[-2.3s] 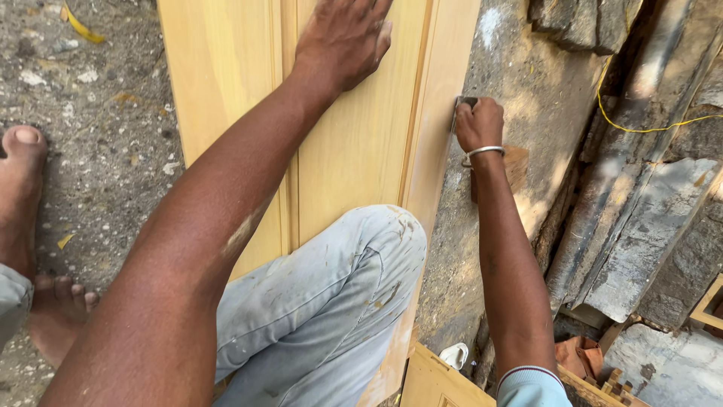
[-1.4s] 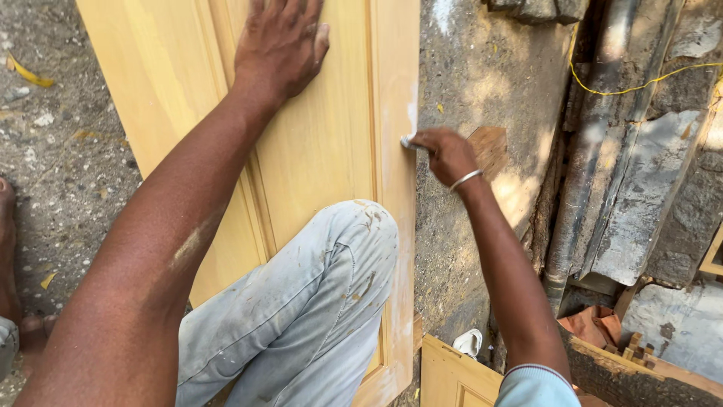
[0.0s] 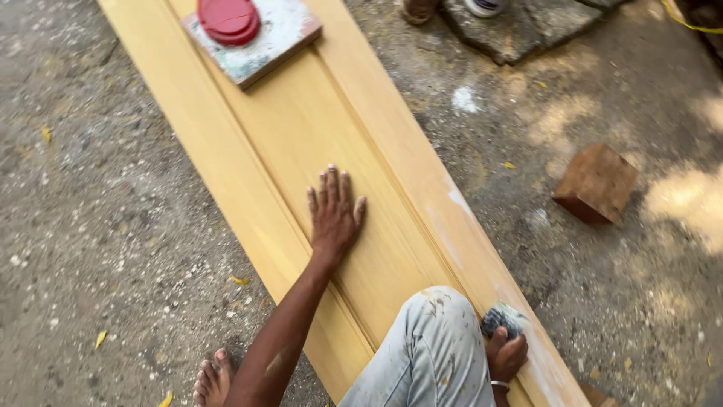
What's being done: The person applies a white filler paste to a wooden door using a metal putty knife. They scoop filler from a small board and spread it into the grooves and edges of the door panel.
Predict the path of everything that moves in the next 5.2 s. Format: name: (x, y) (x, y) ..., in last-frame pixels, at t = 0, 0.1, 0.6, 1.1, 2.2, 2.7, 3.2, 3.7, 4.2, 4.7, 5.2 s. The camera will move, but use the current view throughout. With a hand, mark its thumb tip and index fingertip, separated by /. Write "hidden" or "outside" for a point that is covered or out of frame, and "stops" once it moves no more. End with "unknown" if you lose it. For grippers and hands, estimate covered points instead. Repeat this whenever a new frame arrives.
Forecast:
metal putty knife: (503, 322) (498, 326) (496, 321) hidden (376, 154) (374, 136) (394, 139) outside outside outside outside
square filler mixing board: (258, 31) (258, 31) (258, 31) (258, 31) outside outside outside outside outside outside outside
red round plastic lid: (229, 17) (229, 17) (229, 17) (229, 17) outside outside outside outside outside stops
left hand: (360, 201)/(340, 174) (360, 200)/(340, 174) (408, 287)/(425, 253) (362, 191)/(370, 174) (253, 33)/outside outside outside outside outside outside outside

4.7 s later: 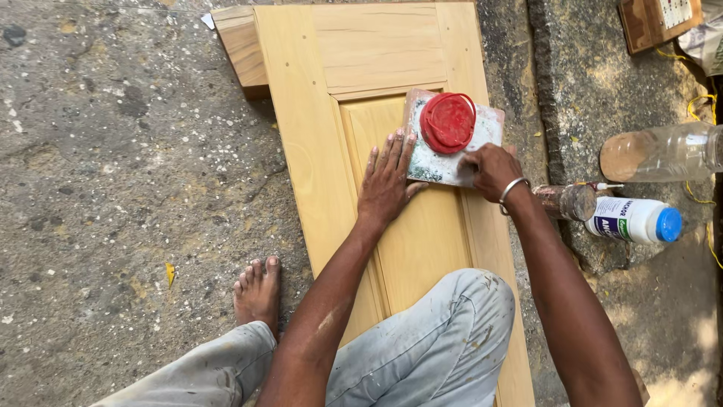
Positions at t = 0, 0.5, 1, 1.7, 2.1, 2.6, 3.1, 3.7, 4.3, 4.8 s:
metal putty knife: (465, 165) (443, 133) (400, 157) (382, 169) (378, 169) (375, 169) (375, 168) (373, 164) (362, 143) outside
left hand: (429, 186)/(410, 135) (338, 38)/outside (277, 150)/(270, 128) (283, 183)/(285, 165) (280, 184)/(285, 171) (289, 170)/(291, 172) (264, 167)/(270, 178) (223, 146)/(228, 155) outside outside
right hand: (479, 170)/(464, 168) (447, 135)/(450, 117) (400, 160)/(396, 153) (386, 168)/(386, 164) (380, 170)/(381, 164) (378, 170)/(377, 163) (378, 169)/(377, 165) (377, 167)/(376, 160) (361, 142)/(355, 142) outside

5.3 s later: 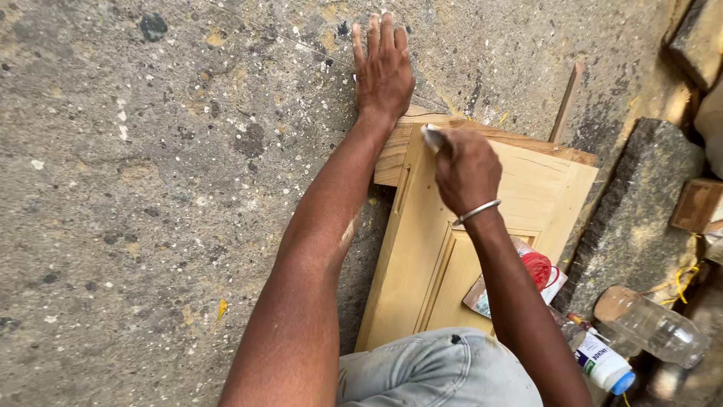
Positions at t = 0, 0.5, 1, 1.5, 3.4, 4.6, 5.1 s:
metal putty knife: (435, 139) (423, 151) (425, 173) (417, 196) (409, 229) (410, 224) (433, 156)
left hand: (393, 52)/(398, 32) (399, 55)/(404, 42) (398, 58)/(404, 65) (389, 73)/(392, 77) (389, 57)/(396, 52) (387, 68)/(390, 74) (389, 78)/(385, 80)
right hand: (441, 138)/(439, 137) (429, 150)/(427, 149) (429, 181)/(423, 170) (421, 209)/(414, 195) (425, 231)/(411, 225) (424, 230)/(412, 218) (451, 162)/(436, 159)

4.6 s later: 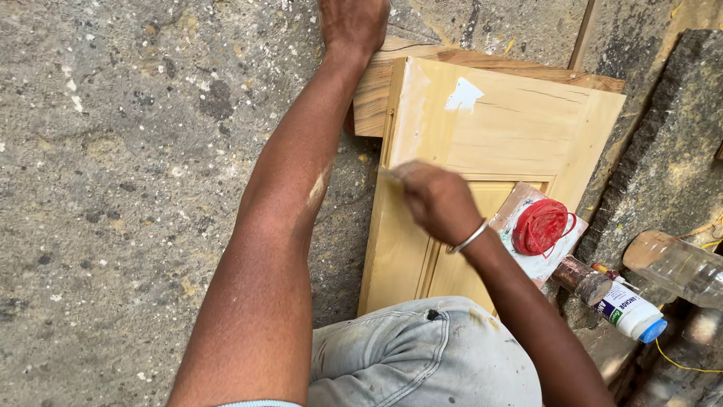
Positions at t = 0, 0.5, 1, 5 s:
metal putty knife: (394, 175) (417, 96) (435, 164) (463, 145)
right hand: (410, 181)/(397, 169) (438, 100)/(421, 98) (437, 173)/(430, 156) (477, 146)/(460, 135)

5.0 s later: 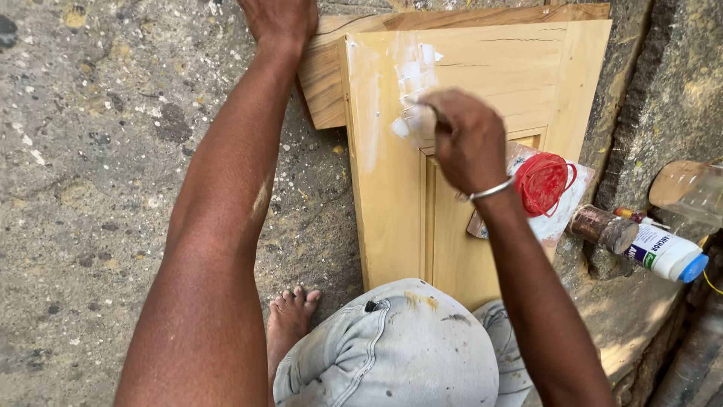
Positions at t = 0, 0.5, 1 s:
metal putty knife: (423, 115) (409, 110) (487, 58)
right hand: (437, 113)/(417, 105) (413, 99)/(400, 103) (482, 70)/(478, 49)

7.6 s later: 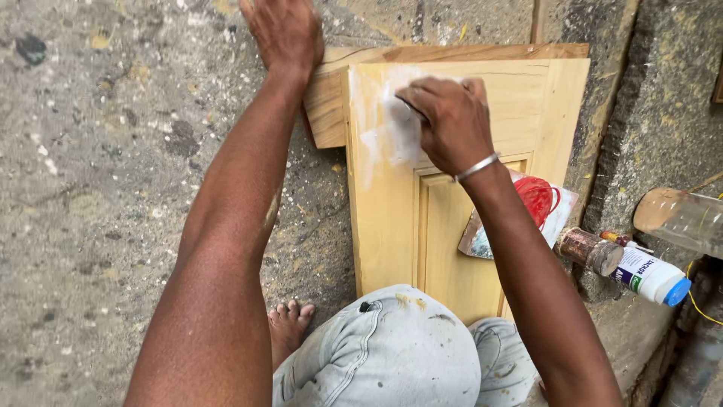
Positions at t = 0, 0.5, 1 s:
metal putty knife: (411, 104) (396, 148) (424, 74)
right hand: (419, 106)/(397, 99) (411, 144)/(391, 143) (439, 76)/(415, 69)

